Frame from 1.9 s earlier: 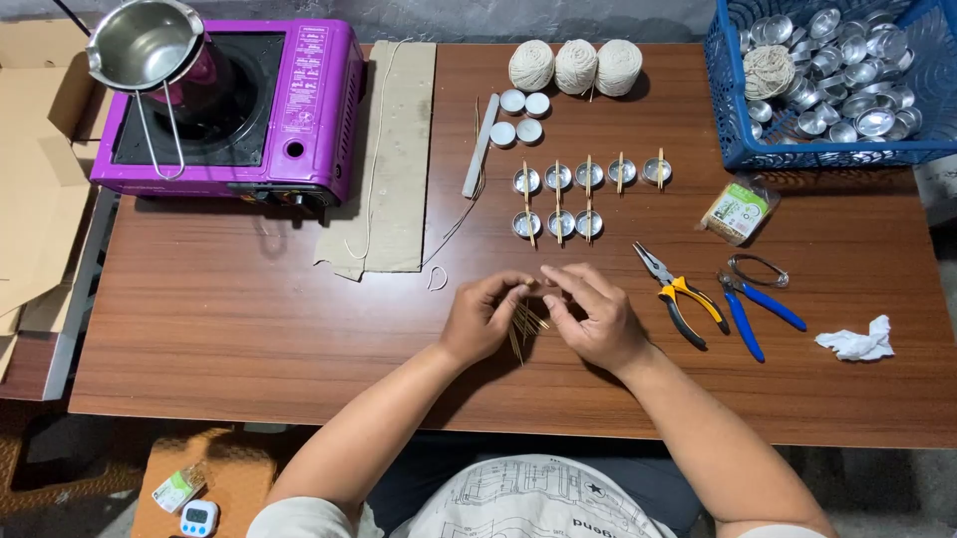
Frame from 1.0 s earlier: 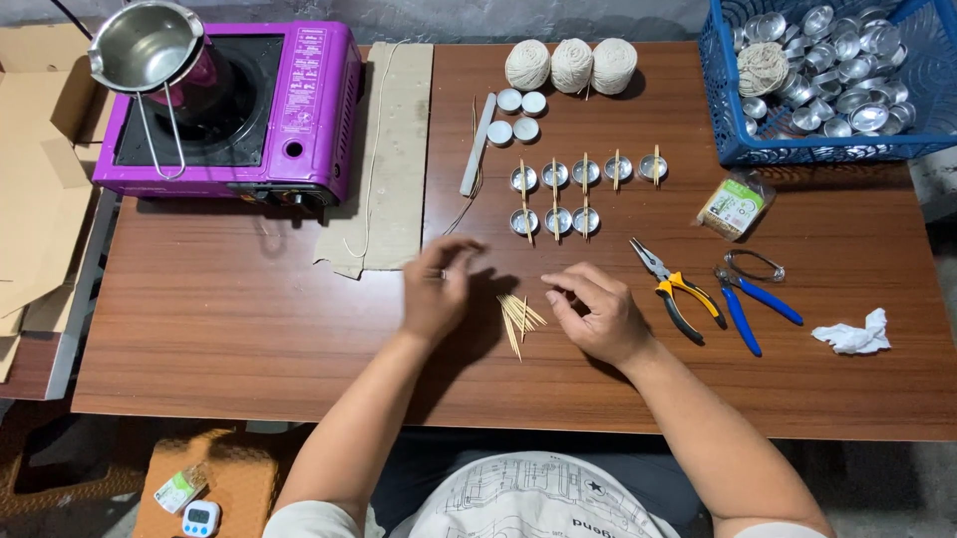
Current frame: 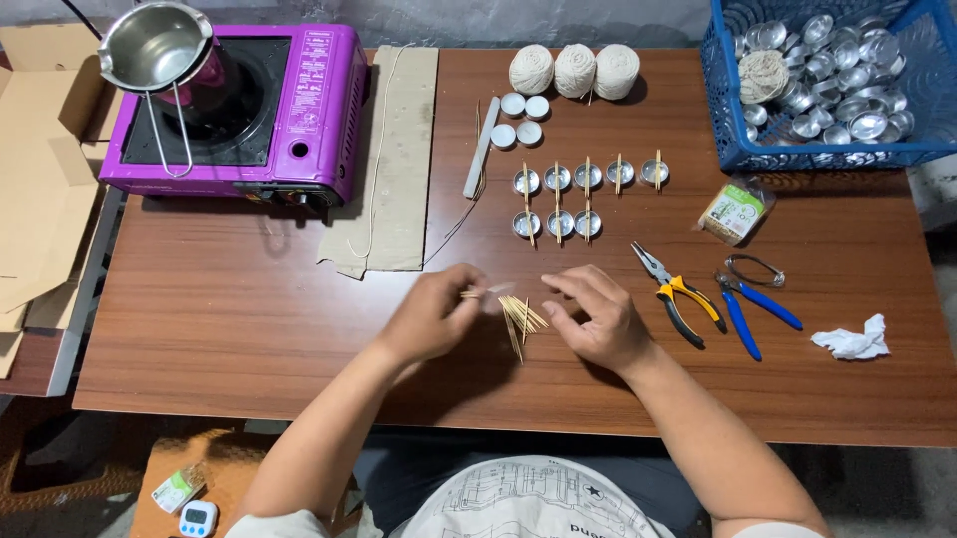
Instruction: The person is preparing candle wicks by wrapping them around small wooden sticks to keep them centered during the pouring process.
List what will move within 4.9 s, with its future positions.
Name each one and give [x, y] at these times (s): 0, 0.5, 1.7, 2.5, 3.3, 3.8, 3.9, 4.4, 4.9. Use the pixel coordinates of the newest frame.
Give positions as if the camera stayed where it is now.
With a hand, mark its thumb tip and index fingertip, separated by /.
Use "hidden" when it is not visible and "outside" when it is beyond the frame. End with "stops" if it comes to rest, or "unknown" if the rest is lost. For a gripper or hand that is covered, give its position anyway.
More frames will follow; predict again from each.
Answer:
short white wick: [487, 291] [550, 292] [552, 294] hidden [562, 287] [562, 289] [563, 290] [559, 292] [557, 298]
pair of small wooden sticks: [477, 293] [540, 292] [547, 294] [549, 291] [558, 291] [558, 295] stops
left hand: [479, 297]/[485, 292] [539, 299]/[549, 283] [549, 305]/[548, 284] [546, 301]/[552, 292] [554, 304]/[558, 297] stops
right hand: [545, 302]/[542, 284] [556, 290]/[551, 287] [555, 295]/[551, 288] [558, 291]/[556, 290] [573, 279]/[568, 272] [568, 282]/[565, 275] [569, 282]/[565, 277] [565, 293]/[560, 280] [561, 292]/[553, 285]

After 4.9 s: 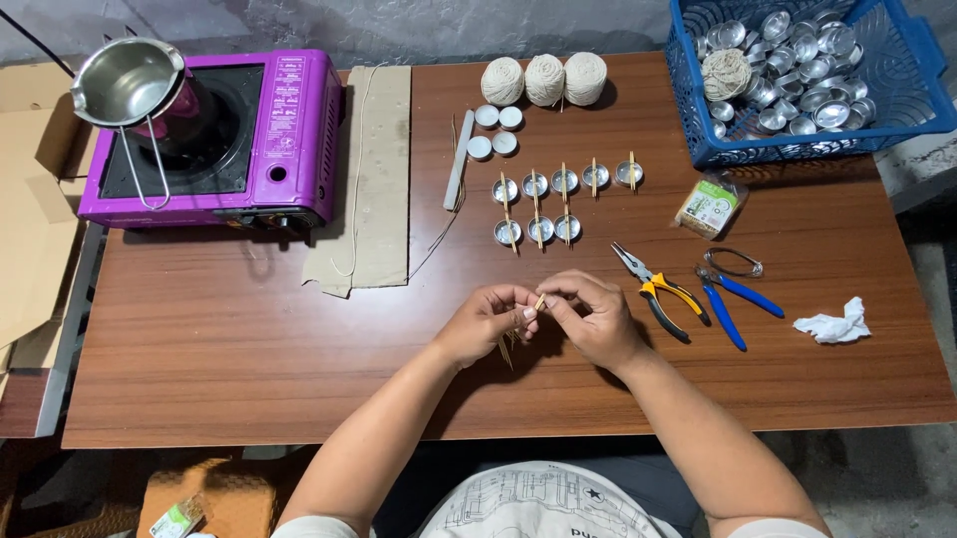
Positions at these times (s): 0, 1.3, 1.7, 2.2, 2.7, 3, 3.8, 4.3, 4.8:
left hand: [537, 310]/[542, 307] [530, 296]/[533, 292] [530, 298]/[532, 294] [529, 296]/[532, 292] [529, 297]/[531, 290] [531, 296]/[533, 289] [535, 312]/[541, 308] [543, 313]/[547, 309] [546, 311]/[548, 304]

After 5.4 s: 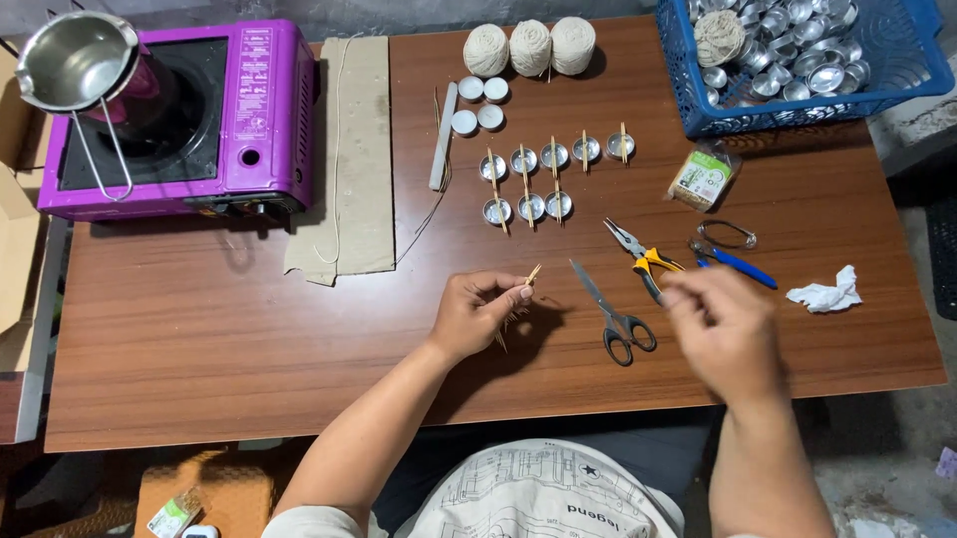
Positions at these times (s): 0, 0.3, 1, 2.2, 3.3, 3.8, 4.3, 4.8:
coil of thin metal wire: [727, 235] [727, 235] [709, 210] [574, 332] [575, 329] [568, 313] [563, 314] hidden
right hand: [671, 292]/[663, 280] [781, 282]/[791, 265] [746, 207]/[732, 205] [548, 287]/[529, 286] [551, 289]/[539, 303] [539, 294]/[530, 268] [541, 286]/[523, 268] [554, 292]/[519, 266]

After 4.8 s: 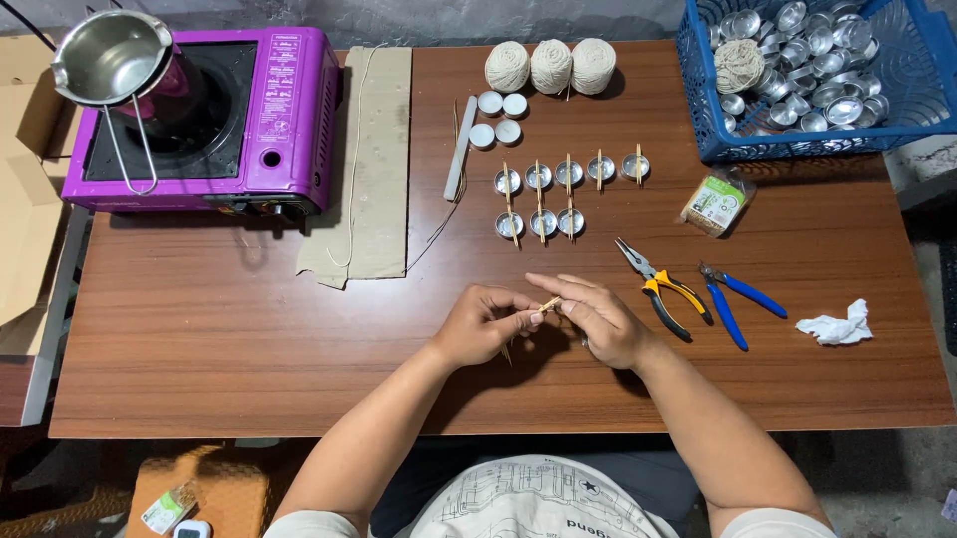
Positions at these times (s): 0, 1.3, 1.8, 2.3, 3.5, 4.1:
right hand: [564, 309]/[529, 281] [555, 300]/[542, 299] [541, 319]/[538, 300] [555, 299]/[545, 298] [551, 304]/[534, 301] [543, 311]/[533, 308]

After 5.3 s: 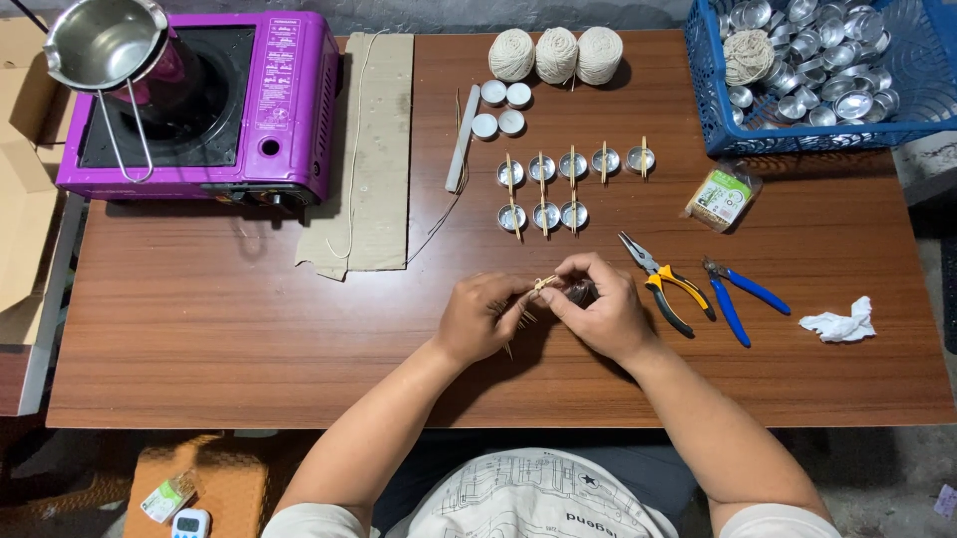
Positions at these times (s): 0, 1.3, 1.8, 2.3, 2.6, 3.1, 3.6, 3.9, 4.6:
pair of small wooden sticks: [543, 284] [540, 284] [548, 288] [543, 284] [536, 281] [540, 285] [547, 289] [548, 293] [547, 310]
coil of thin metal wire: [579, 294] hidden hidden [563, 323] [562, 302] [561, 311] [561, 322] [561, 329] [562, 344]
right hand: [543, 291]/[557, 274] [543, 285]/[546, 293] [545, 293]/[543, 300] [555, 288]/[557, 300] [581, 261]/[576, 285] [552, 293]/[550, 285] [547, 292]/[548, 293] [551, 296]/[552, 300] [546, 307]/[549, 314]

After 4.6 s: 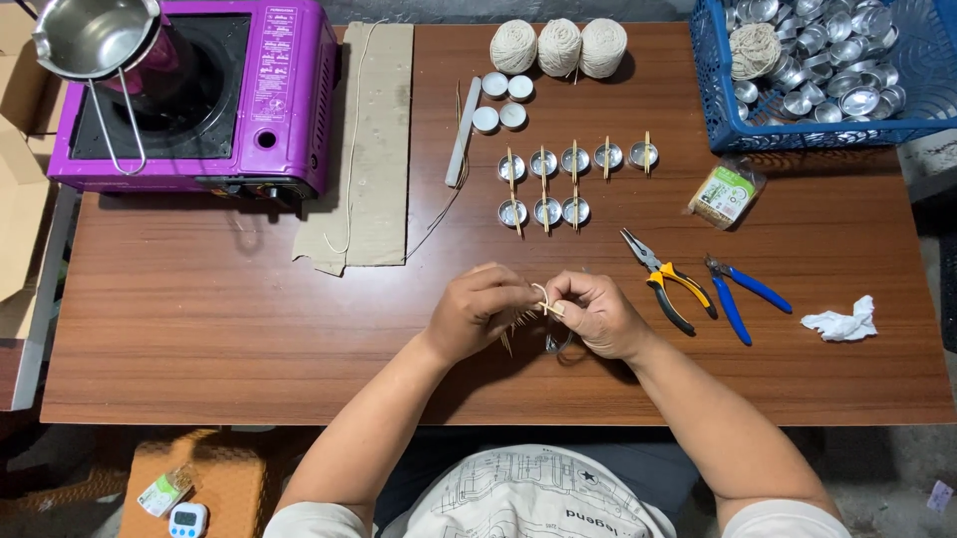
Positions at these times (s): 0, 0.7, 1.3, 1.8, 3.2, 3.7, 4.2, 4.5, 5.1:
short white wick: [541, 294] [556, 286] [532, 302] [550, 289] [538, 292] [550, 290] [553, 279] [549, 283] [547, 302]
pair of small wooden sticks: [549, 308] [548, 287] [529, 297] [547, 304] [533, 294] [552, 290] [555, 277] [552, 281] [552, 294]
coil of thin metal wire: [564, 342] [565, 325] hidden hidden hidden hidden [575, 316] [570, 319] [571, 334]
left hand: [534, 297]/[537, 302] [531, 297]/[524, 288] [529, 289]/[528, 291] [543, 315]/[549, 309] [520, 279]/[526, 264] [548, 326]/[556, 323] [543, 307]/[545, 295] [549, 301]/[542, 289] [546, 313]/[552, 313]
right hand: [548, 304]/[551, 312] [557, 295]/[558, 300] [532, 304]/[541, 309] [555, 288]/[557, 294] [540, 300]/[546, 307] [557, 281]/[557, 288] [565, 274]/[562, 282] [560, 277]/[558, 282] [557, 283]/[554, 288]

